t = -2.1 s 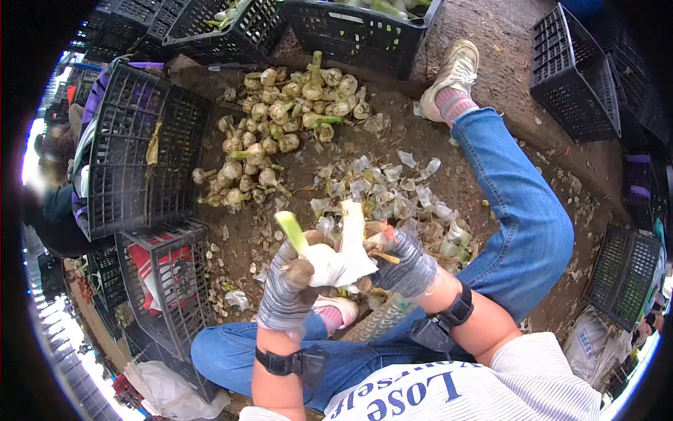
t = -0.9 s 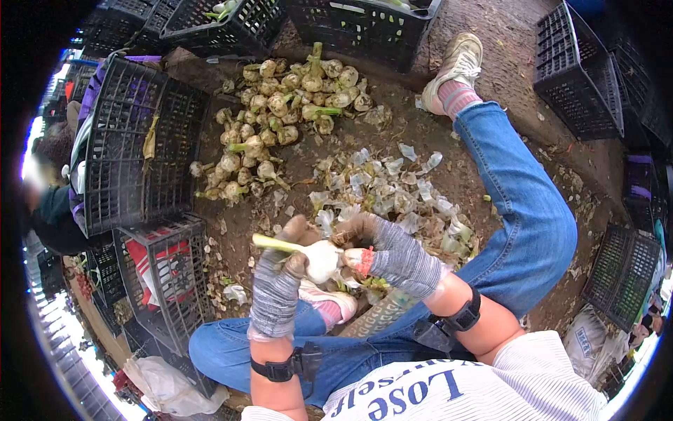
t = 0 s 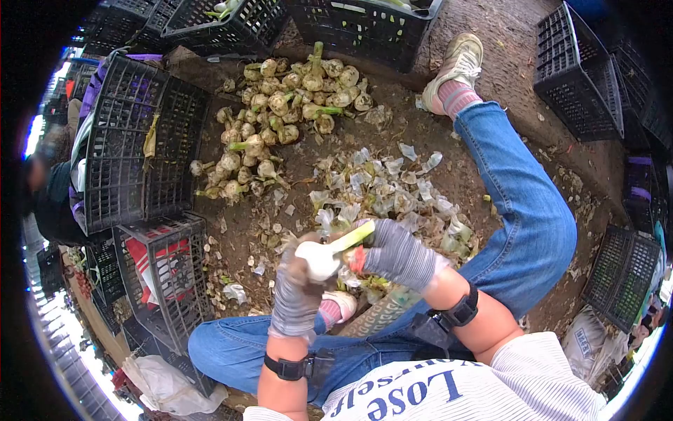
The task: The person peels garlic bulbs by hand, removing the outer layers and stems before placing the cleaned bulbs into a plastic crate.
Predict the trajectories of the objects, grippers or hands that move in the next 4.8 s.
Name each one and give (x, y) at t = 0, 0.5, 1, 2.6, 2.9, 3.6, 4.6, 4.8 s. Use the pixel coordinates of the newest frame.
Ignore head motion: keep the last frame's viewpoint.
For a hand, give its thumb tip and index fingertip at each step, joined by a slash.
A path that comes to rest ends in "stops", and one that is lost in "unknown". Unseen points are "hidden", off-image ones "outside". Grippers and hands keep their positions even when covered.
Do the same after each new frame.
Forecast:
garlic bulb with green stem: (317, 260) (321, 243) (312, 243) (309, 247) (306, 242) hidden hidden hidden
garlic bulb with green stem: (253, 145) (253, 145) (253, 145) (253, 145) (253, 145) (254, 148) (323, 257) (323, 260)
left hand: (308, 264)/(315, 235) (303, 260)/(313, 221) (286, 236)/(305, 224) (294, 236)/(303, 228) (289, 238)/(304, 232) (246, 154)/(240, 166) (345, 281)/(310, 232) (346, 283)/(308, 233)
right hand: (347, 261)/(339, 250) (357, 254)/(349, 240) (384, 215)/(352, 212) (355, 244)/(340, 242) (340, 255)/(342, 220) (357, 226)/(358, 213) (337, 245)/(335, 234) (341, 249)/(340, 242)

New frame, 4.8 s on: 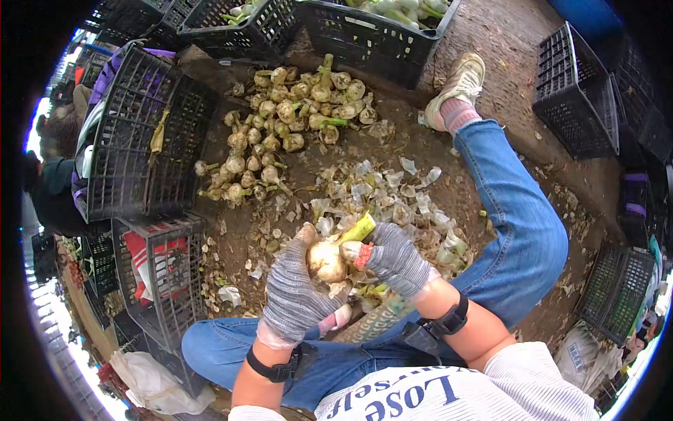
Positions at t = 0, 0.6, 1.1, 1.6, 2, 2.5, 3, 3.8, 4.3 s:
garlic bulb with green stem: (327, 260) (323, 256) (306, 256) (309, 253) (315, 239) outside hidden hidden hidden
garlic bulb with green stem: hidden hidden hidden hidden hidden hidden (292, 116) (332, 252) (328, 247)
left hand: (347, 284)/(314, 234) (320, 251)/(316, 231) (286, 263)/(285, 239) (275, 243)/(311, 230) (287, 237)/(305, 226) (249, 49)/(265, 41) (296, 133)/(280, 110) (348, 273)/(320, 234) (337, 266)/(319, 229)
right hand: (345, 250)/(343, 245) (352, 266)/(346, 253) (426, 186)/(396, 172) (342, 267)/(329, 236) (343, 257)/(341, 217) (364, 216)/(361, 201) (360, 215)/(362, 210) (349, 239)/(343, 230) (353, 240)/(342, 228)

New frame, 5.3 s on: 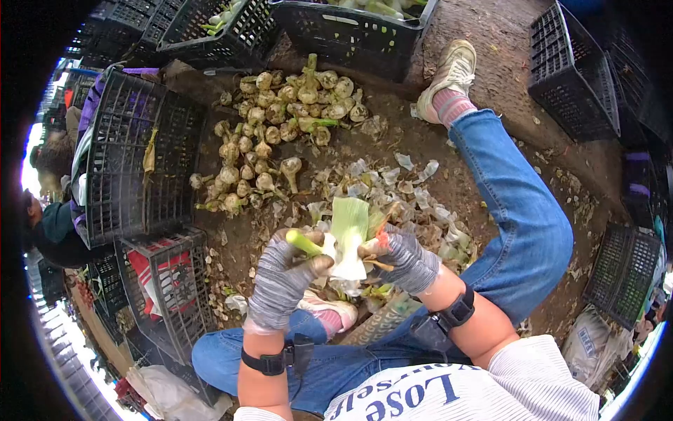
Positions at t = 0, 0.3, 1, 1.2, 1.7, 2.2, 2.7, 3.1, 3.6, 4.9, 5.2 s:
garlic bulb with green stem: (291, 166) (291, 166) (291, 166) (291, 166) (291, 166) (302, 166) (329, 268) (320, 263) (322, 264) (329, 285) (279, 309)
small wooden peeling tool: (379, 264) (394, 217) hidden hidden hidden hidden hidden hidden (381, 265) hidden hidden
left hand: (326, 262)/(317, 241) (314, 284)/(305, 278) (288, 267)/(293, 244) (289, 273)/(290, 251) (269, 86)/(264, 81) (311, 170)/(289, 159) (351, 283)/(314, 248) (333, 282)/(311, 242) (313, 253)/(324, 235) (343, 292)/(323, 269) (237, 302)/(275, 291)
right hand: (367, 240)/(352, 237) (392, 201)/(381, 185) (349, 261)/(350, 231) (378, 208)/(379, 197) (355, 224)/(357, 203) (349, 230)/(350, 217) (347, 247)/(340, 236) (354, 258)/(344, 246) (365, 240)/(350, 240) (344, 292)/(341, 267) (360, 338)/(349, 327)

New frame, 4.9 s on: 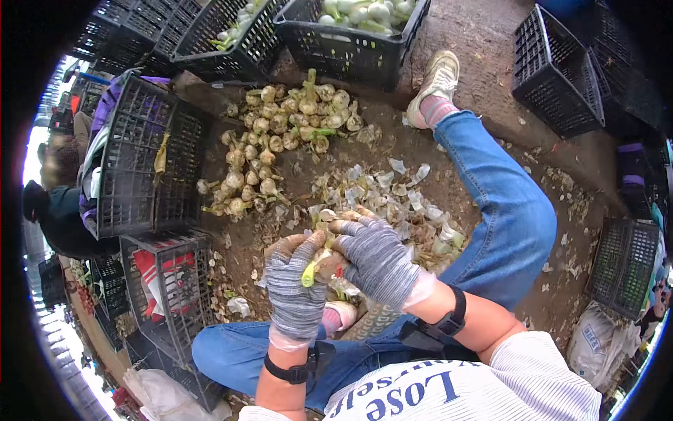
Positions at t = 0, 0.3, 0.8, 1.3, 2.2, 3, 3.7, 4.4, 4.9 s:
garlic bulb with green stem: (324, 256) (277, 284) (298, 280) outside hidden hidden hidden hidden hidden
garlic bulb with green stem: (218, 207) hidden hidden hidden (216, 220) (311, 209) (330, 230) (332, 219) (291, 214)
small wooden peeling tool: hidden hidden hidden hidden hidden hidden hidden (369, 176) (348, 128)
left hand: (336, 259)/(319, 239) (241, 270)/(276, 263) (257, 277)/(291, 263) (237, 62)/(272, 58) (214, 205)/(208, 201) (321, 226)/(278, 185) (353, 241)/(304, 200) (313, 200)/(310, 190) (258, 208)/(278, 191)
right hand: (338, 265)/(336, 242) (350, 293)/(340, 284) (380, 241)/(376, 223) (359, 245)/(354, 238) (362, 301)/(378, 303) (322, 194)/(319, 184) (336, 204)/(332, 205) (357, 165)/(342, 169) (340, 183)/(336, 142)

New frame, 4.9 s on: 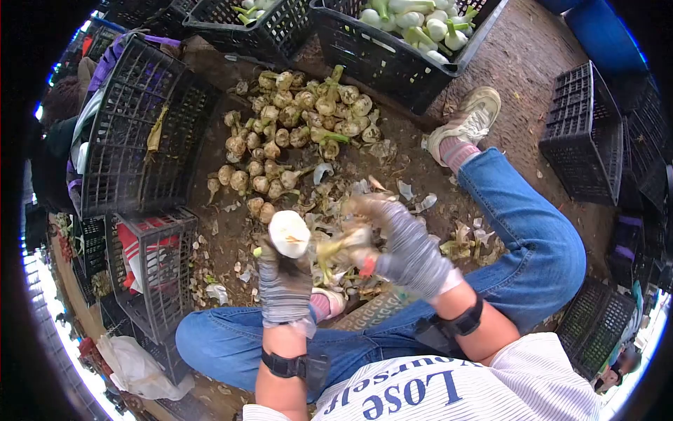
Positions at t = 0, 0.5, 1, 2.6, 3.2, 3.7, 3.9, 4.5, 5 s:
garlic bulb with green stem: (289, 233) (319, 122) hidden hidden hidden hidden hidden hidden hidden
garlic bulb with green stem: (266, 213) (267, 210) (268, 208) (322, 245) (303, 244) (324, 236) (308, 205) hidden hidden
small garlic bulb: hidden hidden hidden hidden hidden hidden hidden (311, 165) (340, 199)
small wooden peeling tool: (379, 187) (359, 206) hidden (366, 269) hidden hidden hidden hidden hidden
left hand: (259, 246)/(282, 222) (261, 173)/(268, 143) (275, 220)/(270, 202) (318, 249)/(335, 237) (269, 257)/(272, 232) (294, 239)/(309, 227) (273, 214)/(283, 205) (306, 192)/(319, 171) (349, 213)/(329, 183)
right hand: (357, 251)/(361, 200) (368, 209)/(372, 204) (358, 222)/(356, 211) (357, 253)/(347, 251) (479, 174)/(449, 162) (342, 273)/(341, 266) (343, 290)/(337, 285) (363, 222)/(359, 213) (365, 215)/(366, 197)

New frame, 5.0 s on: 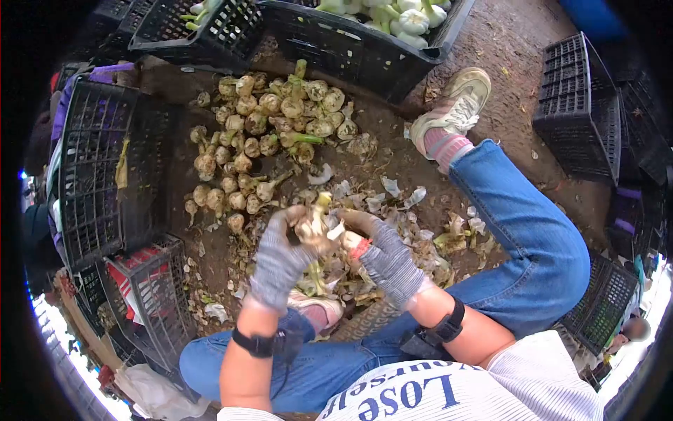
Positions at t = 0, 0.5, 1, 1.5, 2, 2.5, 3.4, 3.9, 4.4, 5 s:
small garlic bulb: (314, 227) (318, 290) (318, 295) (315, 286) (316, 288) (307, 266) (288, 215) (341, 155) (346, 265) (350, 321)
dirty garlic bulb: hidden hidden hidden hidden hidden hidden hidden (325, 123) (337, 227) (321, 286)
small wooden peeling tool: hidden hidden hidden hidden hidden (392, 272) (373, 218) (366, 196) (361, 200) hidden
left hand: (327, 240)/(301, 208) (333, 307)/(312, 280) (306, 301)/(317, 271) (340, 301)/(299, 257) (291, 280)/(305, 255) (288, 286)/(287, 255) (267, 213)/(275, 205) (329, 131)/(322, 125) (343, 244)/(339, 215) (333, 311)/(307, 277)
right hand: (344, 245)/(344, 221) (332, 289)/(327, 273) (337, 303)/(330, 277) (335, 296)/(325, 266) (347, 297)/(335, 275) (395, 247)/(346, 245) (333, 295)/(327, 278) (371, 222)/(370, 199) (363, 227)/(359, 203) (339, 281)/(328, 264)

